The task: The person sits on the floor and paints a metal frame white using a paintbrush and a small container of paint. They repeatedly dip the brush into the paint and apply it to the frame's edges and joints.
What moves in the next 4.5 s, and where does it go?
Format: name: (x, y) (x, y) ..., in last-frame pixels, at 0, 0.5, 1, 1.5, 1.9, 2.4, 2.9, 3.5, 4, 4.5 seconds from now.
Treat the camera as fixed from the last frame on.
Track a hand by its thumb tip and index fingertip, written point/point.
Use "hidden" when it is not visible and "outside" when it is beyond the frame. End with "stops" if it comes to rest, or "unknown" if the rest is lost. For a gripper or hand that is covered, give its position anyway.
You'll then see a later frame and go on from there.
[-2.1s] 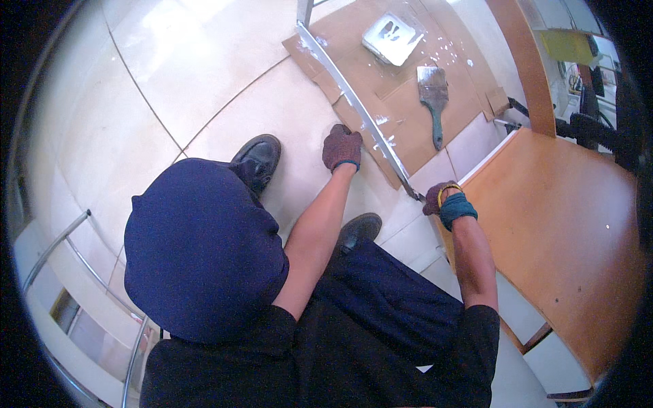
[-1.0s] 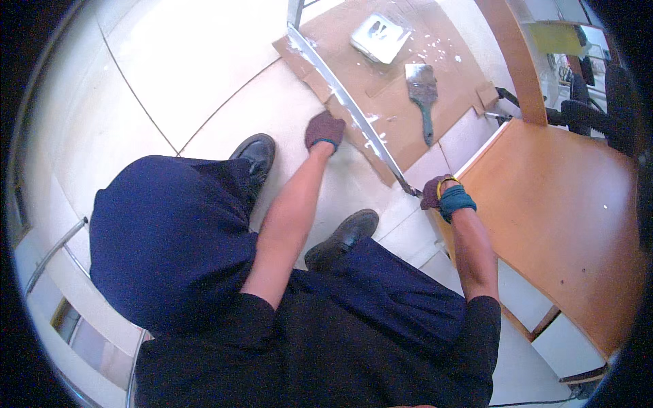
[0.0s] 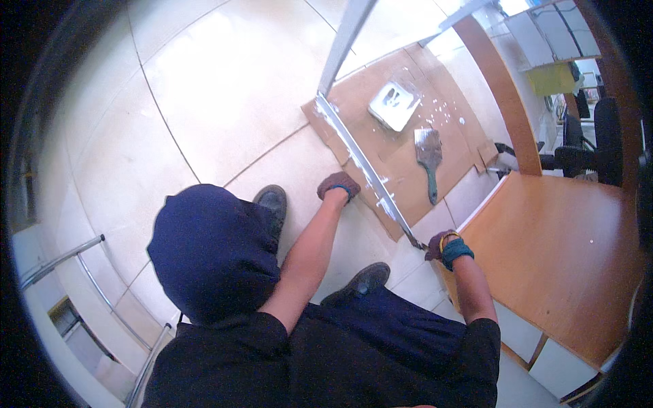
paint-spattered cardboard sheet: (400, 146) (400, 146) (400, 146) (400, 146) (400, 146) (400, 146) (400, 146) (400, 146) (403, 134) (406, 131)
left hand: (355, 186)/(348, 186) (406, 166)/(394, 174) (421, 142)/(409, 149) (427, 156)/(413, 159) (432, 65)/(424, 62) (427, 51)/(414, 51) (430, 41)/(422, 53) stops
right hand: (427, 259)/(436, 252) (436, 244)/(441, 239) (466, 197)/(463, 192) (485, 174)/(481, 167) (452, 128)/(458, 122) (431, 83)/(449, 80) (431, 75)/(442, 74) (429, 76)/(440, 74) (431, 76)/(443, 75) (441, 86)/(454, 90)

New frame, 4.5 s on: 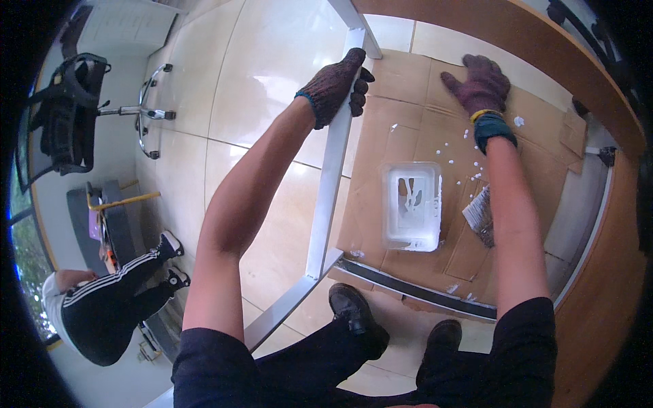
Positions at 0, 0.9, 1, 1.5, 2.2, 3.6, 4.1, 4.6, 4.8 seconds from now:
paint-spattered cardboard sheet: (454, 184) (458, 191) (458, 194) (453, 197) (453, 195) (448, 235) stops
left hand: (363, 53)/(368, 84) (354, 48)/(360, 73) (354, 48)/(361, 69) (364, 50)/(366, 74) (363, 54)/(366, 80) (397, 181)/(385, 161) (400, 270)/(394, 268) (419, 270)/(421, 272) (421, 267)/(422, 273)
right hand: (449, 76)/(469, 59) (517, 109)/(535, 96) (526, 107)/(545, 95) (540, 116)/(559, 103) (541, 131)/(558, 120) (581, 157)/(585, 134) (556, 243)/(553, 218) (544, 307)/(547, 293) (541, 296)/(543, 280)

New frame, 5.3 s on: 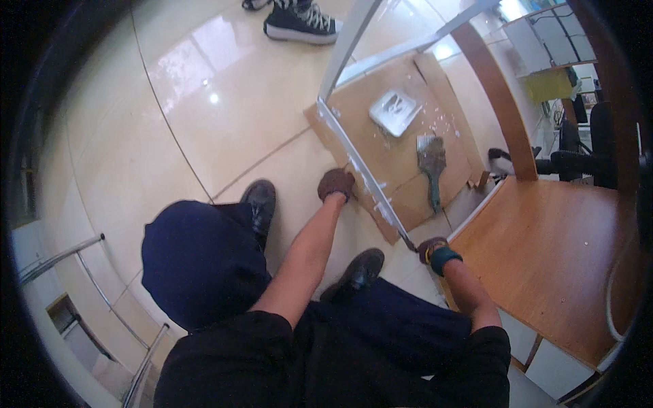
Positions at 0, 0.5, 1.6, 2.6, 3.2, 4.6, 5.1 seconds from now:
left hand: (350, 175)/(343, 179) (350, 176)/(342, 177) (350, 184)/(342, 184) (347, 187)/(338, 185) (413, 208)/(403, 201) (461, 184)/(456, 170) (462, 169)/(457, 157)
right hand: (425, 257)/(426, 254) (429, 259)/(430, 257) (427, 247)/(428, 243) (418, 237)/(418, 232) (416, 210)/(421, 207) (435, 239)/(432, 239) (393, 280)/(393, 281)

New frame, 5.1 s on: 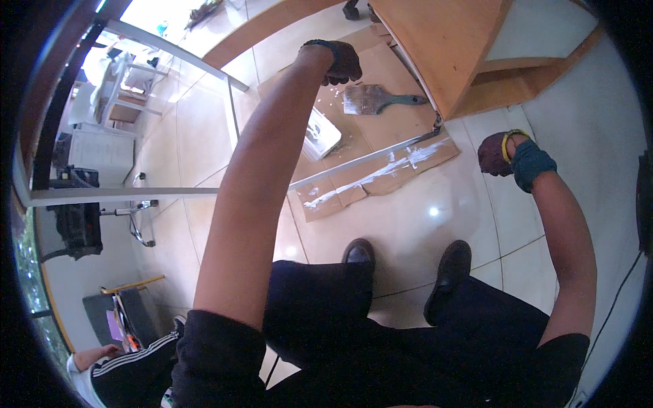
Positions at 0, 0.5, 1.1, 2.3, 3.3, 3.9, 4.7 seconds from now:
left hand: (357, 77)/(346, 81) (380, 120)/(372, 118) (410, 127)/(406, 126) (332, 134)/(320, 133) (316, 143)/(319, 142) (309, 148)/(302, 155) (309, 147)/(299, 153)
right hand: (486, 169)/(488, 167) (491, 180)/(491, 174) (482, 186)/(481, 179) (530, 152)/(533, 153) (532, 180)/(532, 174) (535, 185)/(535, 177) (535, 180)/(535, 178)

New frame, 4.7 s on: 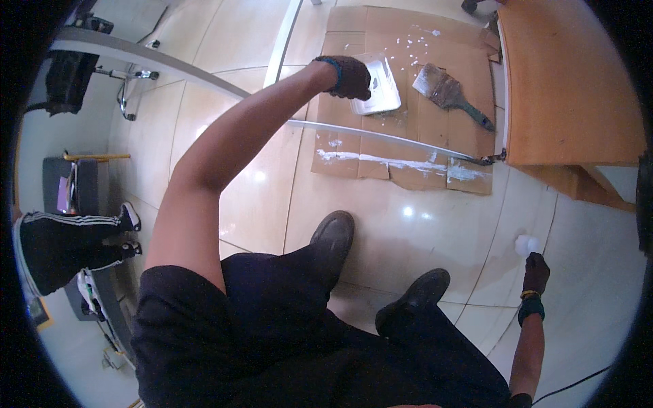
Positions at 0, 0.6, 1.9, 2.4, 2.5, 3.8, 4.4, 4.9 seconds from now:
clear rectangular plastic paint tray: (377, 87) (377, 87) (377, 87) (377, 87) (377, 87) (374, 53) (378, 51) (365, 49)
small white plastic paint cup: (527, 246) (514, 221) (410, 79) (401, 89) (411, 90) (402, 93) (403, 95) (397, 86)
left hand: (364, 97)/(349, 97) (344, 154)/(344, 151) (341, 137)/(339, 135) (343, 80)/(338, 83) (364, 89)/(357, 95) (351, 73)/(352, 74) (356, 75)/(357, 74) (347, 72)/(350, 74)
right hand: (530, 258)/(531, 256) (520, 243)/(524, 236) (434, 82)/(429, 72) (419, 90)/(414, 82) (432, 94)/(426, 86) (411, 84)/(410, 80) (407, 81)/(406, 78) (412, 79)/(407, 75)

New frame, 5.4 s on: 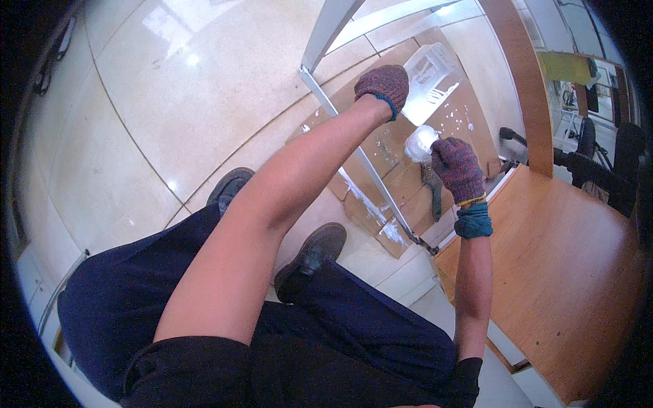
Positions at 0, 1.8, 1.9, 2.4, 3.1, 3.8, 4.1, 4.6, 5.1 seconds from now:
wide paintbrush with green handle: (433, 182) (434, 168) (434, 173) (438, 175) (485, 227) (537, 209) (532, 199) (513, 200) (507, 193)
clear rectangular plastic paint tray: (430, 83) (448, 80) (461, 87) (499, 89) (484, 141) (491, 139) (488, 130) (503, 139) (514, 145)
left hand: (397, 84)/(393, 84) (413, 72)/(410, 68) (422, 72)/(421, 69) (467, 61)/(475, 59) (461, 114)/(466, 113) (466, 112)/(469, 110) (470, 108)/(481, 99) (477, 117)/(480, 113) (484, 120)/(490, 114)
right hand: (436, 155)/(436, 149) (430, 204)/(439, 198) (427, 204)/(438, 198) (428, 204)/(428, 204) (471, 291)/(488, 286) (531, 278)/(540, 271) (536, 274)/(544, 269) (537, 266)/(541, 258) (527, 251)/(540, 246)

